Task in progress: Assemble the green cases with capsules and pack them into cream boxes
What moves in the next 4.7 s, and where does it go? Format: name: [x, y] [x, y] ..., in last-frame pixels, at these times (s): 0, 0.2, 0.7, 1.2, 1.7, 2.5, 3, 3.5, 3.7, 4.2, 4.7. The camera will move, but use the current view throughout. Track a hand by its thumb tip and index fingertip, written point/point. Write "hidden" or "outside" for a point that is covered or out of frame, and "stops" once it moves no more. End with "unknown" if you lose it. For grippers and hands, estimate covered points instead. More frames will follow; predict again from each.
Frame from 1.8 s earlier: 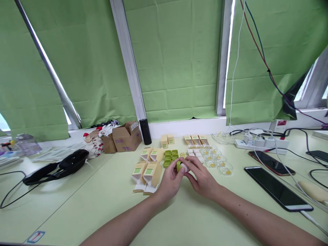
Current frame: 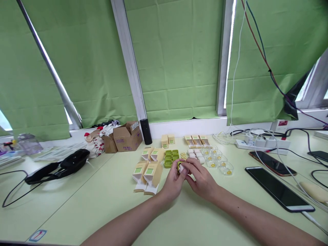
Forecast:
green case with ring: [180, 167] [180, 166] [180, 165] [180, 164] [183, 162] [183, 164] [182, 164] [177, 159] [176, 159] stops
white capsule: [182, 168] [182, 168] [182, 166] [181, 164] [185, 158] hidden hidden hidden hidden hidden hidden
clear plastic shell with yellow spot: [227, 169] [227, 169] [227, 169] [227, 169] [227, 169] [227, 169] [227, 169] [225, 170] [225, 170] [206, 173] [189, 175]
left hand: [187, 167]/[187, 161] [187, 167]/[187, 161] [185, 166]/[186, 161] [183, 164]/[184, 158] [179, 164]/[178, 155] [179, 168]/[186, 161] [181, 168]/[182, 158] [178, 163]/[175, 156] [178, 162]/[175, 156] [178, 162]/[175, 156] [176, 160]/[173, 155]
right hand: [186, 171]/[180, 164] [186, 171]/[179, 163] [185, 171]/[180, 160] [185, 170]/[181, 159] [187, 162]/[187, 157] [188, 160]/[186, 163] [189, 159]/[187, 166] [209, 162]/[212, 162] [220, 162]/[221, 161] [211, 172]/[210, 171] [202, 169]/[192, 164]

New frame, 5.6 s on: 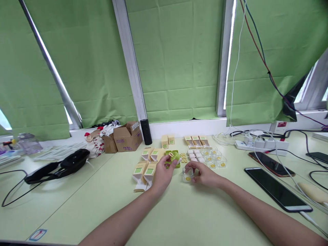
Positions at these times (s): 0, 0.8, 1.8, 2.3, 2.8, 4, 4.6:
clear plastic shell with yellow spot: [188, 175] [191, 160] [185, 167] stops
left hand: [177, 159]/[173, 155] [174, 156]/[175, 157] [177, 158]/[178, 158] [179, 159]/[178, 159] [180, 161]/[179, 159] stops
right hand: [193, 182]/[186, 170] [195, 161]/[190, 157] [188, 167]/[185, 163] stops

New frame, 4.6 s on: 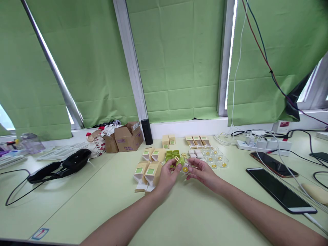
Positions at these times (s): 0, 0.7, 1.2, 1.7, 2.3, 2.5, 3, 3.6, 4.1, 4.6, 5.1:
green case with ring: [180, 162] [183, 165] [185, 163] [185, 163] [187, 160] [187, 159] [185, 163] [184, 164] [183, 168] [185, 175] [187, 177]
clear plastic shell with yellow spot: [186, 168] [185, 168] [185, 165] [185, 164] [187, 161] [187, 160] [185, 164] [185, 166] [184, 171] [186, 180] [187, 182]
left hand: [183, 163]/[182, 161] [184, 164]/[181, 159] [186, 168]/[181, 160] [186, 167]/[182, 161] [185, 168]/[182, 160] [185, 167]/[181, 160] [186, 167]/[180, 158] [187, 171]/[182, 159] [185, 174]/[183, 165] [188, 182]/[187, 172] [184, 172]/[183, 164]
right hand: [188, 169]/[185, 163] [187, 173]/[185, 164] [188, 169]/[187, 157] [188, 167]/[186, 160] [193, 163]/[188, 156] [193, 162]/[188, 156] [190, 165]/[191, 153] [186, 170]/[189, 155] [198, 151]/[194, 152] [187, 145]/[192, 150] [188, 143]/[186, 143]

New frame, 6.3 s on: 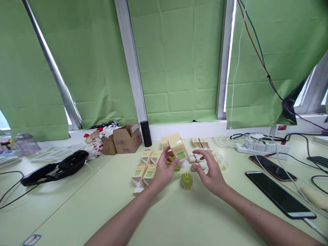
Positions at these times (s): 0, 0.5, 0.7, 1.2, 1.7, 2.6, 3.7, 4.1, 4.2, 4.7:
cream box with green label: [178, 149] [187, 167] [188, 169] [187, 171] [173, 151] [184, 159] stops
left hand: [178, 157]/[173, 147] [178, 172]/[181, 158] [176, 172]/[181, 163] [176, 170]/[181, 164] [173, 159]/[168, 148] [181, 160]/[172, 157] [183, 169]/[183, 159] stops
right hand: [194, 163]/[194, 153] [195, 171]/[190, 161] [196, 173]/[191, 161] [196, 173]/[191, 163] [195, 170]/[191, 161] [193, 173]/[187, 161] [192, 170]/[188, 160] stops

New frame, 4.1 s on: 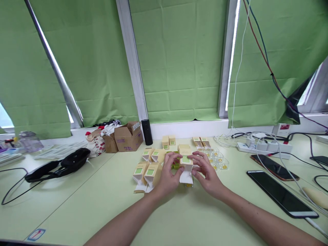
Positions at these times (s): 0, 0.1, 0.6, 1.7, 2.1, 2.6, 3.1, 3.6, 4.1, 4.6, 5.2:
left hand: [183, 167]/[183, 159] [183, 166]/[183, 159] [183, 167]/[183, 159] [191, 176]/[185, 154] [187, 170]/[183, 155] [185, 168]/[181, 156] [184, 168]/[181, 157] [184, 166]/[180, 158] [186, 166]/[184, 157] stops

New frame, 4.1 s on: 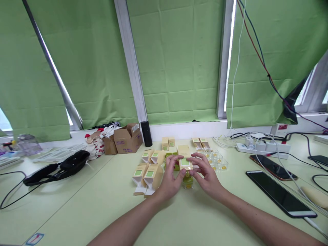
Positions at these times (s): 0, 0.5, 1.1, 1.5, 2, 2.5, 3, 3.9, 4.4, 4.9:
green case with ring: [188, 180] [188, 180] [188, 180] [188, 180] [188, 180] [188, 179] [192, 175] stops
clear plastic shell with yellow spot: [188, 186] [188, 186] [188, 186] [188, 186] [188, 186] [188, 184] [193, 180] stops
cream box with green label: [184, 159] [185, 158] [185, 158] [183, 155] [180, 153] [176, 153] [178, 162] [184, 177] stops
left hand: [185, 167]/[184, 158] [186, 168]/[184, 159] [186, 167]/[184, 160] [184, 169]/[183, 157] [180, 165]/[176, 153] [176, 159]/[172, 152] [175, 170]/[177, 159] [181, 173]/[182, 174] [178, 166]/[180, 160] [172, 173]/[179, 159]
right hand: [191, 169]/[187, 161] [192, 168]/[187, 161] [191, 168]/[186, 162] [189, 170]/[185, 160] [188, 180]/[184, 160] [190, 177]/[184, 167] [194, 178]/[193, 173] stops

